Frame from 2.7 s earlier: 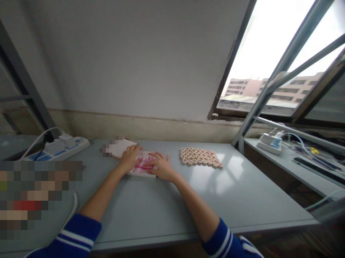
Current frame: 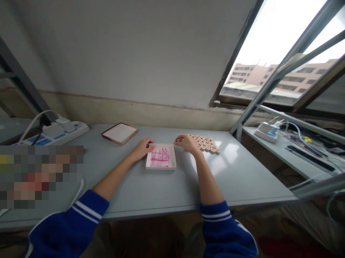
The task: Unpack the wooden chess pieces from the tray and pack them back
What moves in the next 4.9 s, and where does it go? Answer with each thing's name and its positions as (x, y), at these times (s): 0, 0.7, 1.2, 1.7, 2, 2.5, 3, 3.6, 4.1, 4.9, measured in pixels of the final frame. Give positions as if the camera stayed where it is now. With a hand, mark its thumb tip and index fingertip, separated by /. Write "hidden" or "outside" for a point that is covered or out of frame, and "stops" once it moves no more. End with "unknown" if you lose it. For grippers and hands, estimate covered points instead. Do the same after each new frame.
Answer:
round wooden chess piece: (177, 141) (158, 148) (156, 147) (156, 147) hidden hidden hidden hidden hidden hidden
round wooden chess piece: hidden hidden (181, 141) (179, 142) (177, 143) (167, 144) (163, 149) stops
round wooden chess piece: hidden hidden hidden hidden hidden hidden hidden (183, 137) (178, 140) (168, 149)
right hand: (175, 144)/(176, 142) (161, 149)/(160, 146) (182, 142)/(183, 139) (180, 144)/(176, 140) (178, 146)/(175, 142) (168, 148)/(167, 143) (167, 149)/(166, 146) (183, 140)/(182, 135) (175, 143)/(176, 140) (166, 152)/(168, 146)

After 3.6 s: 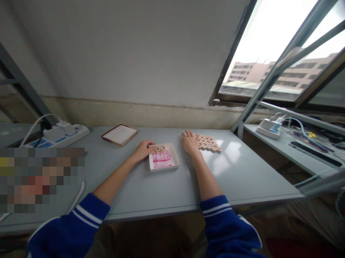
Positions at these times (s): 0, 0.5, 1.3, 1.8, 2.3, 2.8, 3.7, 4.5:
round wooden chess piece: (183, 135) (178, 138) (168, 148) (171, 148) (169, 145) stops
round wooden chess piece: hidden hidden hidden hidden hidden (187, 142) (153, 148) hidden
left hand: (156, 147)/(155, 146) (153, 146)/(154, 142) (154, 146)/(154, 145) (154, 145)/(154, 146) (154, 145)/(154, 146) (152, 144)/(151, 144) (152, 143)/(151, 140) (154, 147)/(154, 140)
right hand: (183, 139)/(182, 134) (176, 142)/(177, 139) (167, 151)/(168, 145) (172, 150)/(173, 146) (181, 143)/(182, 140) (189, 144)/(189, 140) (157, 151)/(152, 147) (191, 148)/(189, 146)

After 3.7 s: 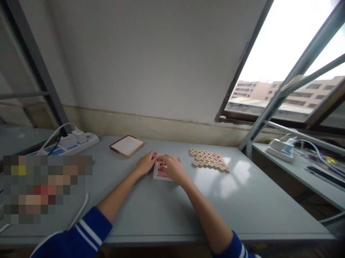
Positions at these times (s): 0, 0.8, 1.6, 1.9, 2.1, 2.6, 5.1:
round wooden chess piece: hidden (195, 162) (165, 162) hidden hidden hidden hidden
round wooden chess piece: hidden hidden hidden (194, 154) (193, 154) (174, 160) hidden
left hand: (158, 156)/(158, 153) (160, 161)/(160, 154) (161, 154)/(157, 154) (168, 159)/(160, 155) (166, 161)/(160, 155) (167, 160)/(161, 155) (157, 155)/(157, 152)
right hand: (163, 166)/(158, 161) (197, 165)/(196, 163) (181, 153)/(182, 144) (194, 154)/(195, 150) (192, 155)/(194, 155) (175, 163)/(175, 159) (195, 147)/(197, 138)

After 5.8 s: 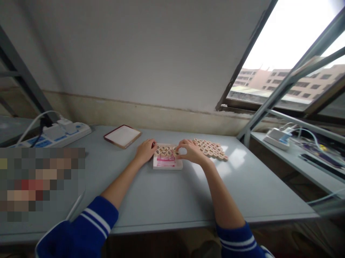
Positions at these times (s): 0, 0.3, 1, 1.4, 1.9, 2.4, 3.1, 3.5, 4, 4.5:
round wooden chess piece: hidden hidden (200, 151) (163, 155) (161, 158) (160, 157) hidden hidden hidden hidden
round wooden chess piece: hidden hidden hidden hidden hidden (198, 150) (168, 155) hidden hidden hidden
round wooden chess piece: hidden hidden hidden hidden hidden hidden hidden hidden (189, 149) (174, 155)
right hand: (177, 155)/(178, 150) (177, 153)/(178, 149) (200, 154)/(200, 151) (161, 161)/(161, 155) (161, 160)/(162, 160) (199, 149)/(200, 147) (170, 162)/(168, 155) (179, 149)/(179, 148) (188, 148)/(190, 147) (175, 162)/(173, 154)

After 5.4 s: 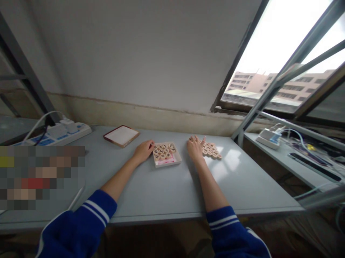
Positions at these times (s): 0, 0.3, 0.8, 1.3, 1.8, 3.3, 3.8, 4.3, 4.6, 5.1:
round wooden chess piece: hidden (189, 144) (191, 148) (172, 155) (174, 154) hidden hidden hidden hidden hidden
round wooden chess piece: hidden hidden hidden hidden hidden hidden (189, 151) (162, 158) (160, 160) (159, 162)
right hand: (190, 144)/(188, 143) (192, 145)/(185, 143) (192, 151)/(191, 148) (171, 154)/(171, 152) (175, 152)/(175, 150) (189, 146)/(190, 145) (187, 151)/(189, 150) (162, 162)/(161, 157) (163, 155)/(164, 159) (184, 142)/(186, 146)

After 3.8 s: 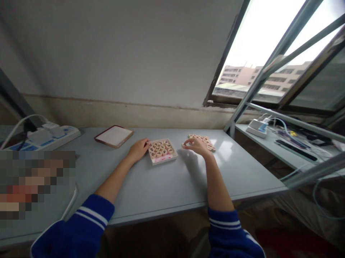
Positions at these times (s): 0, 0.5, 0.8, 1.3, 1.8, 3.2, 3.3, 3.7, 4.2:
round wooden chess piece: (184, 145) (158, 155) (156, 158) (156, 159) (156, 159) hidden hidden hidden hidden
round wooden chess piece: hidden hidden hidden hidden (188, 146) (164, 155) (163, 155) (164, 156) hidden
right hand: (182, 146)/(184, 145) (158, 159)/(157, 155) (158, 152)/(160, 156) (179, 138)/(181, 141) (187, 145)/(189, 143) (165, 156)/(166, 157) (164, 157)/(166, 157) (165, 157)/(166, 158) (186, 138)/(192, 131)

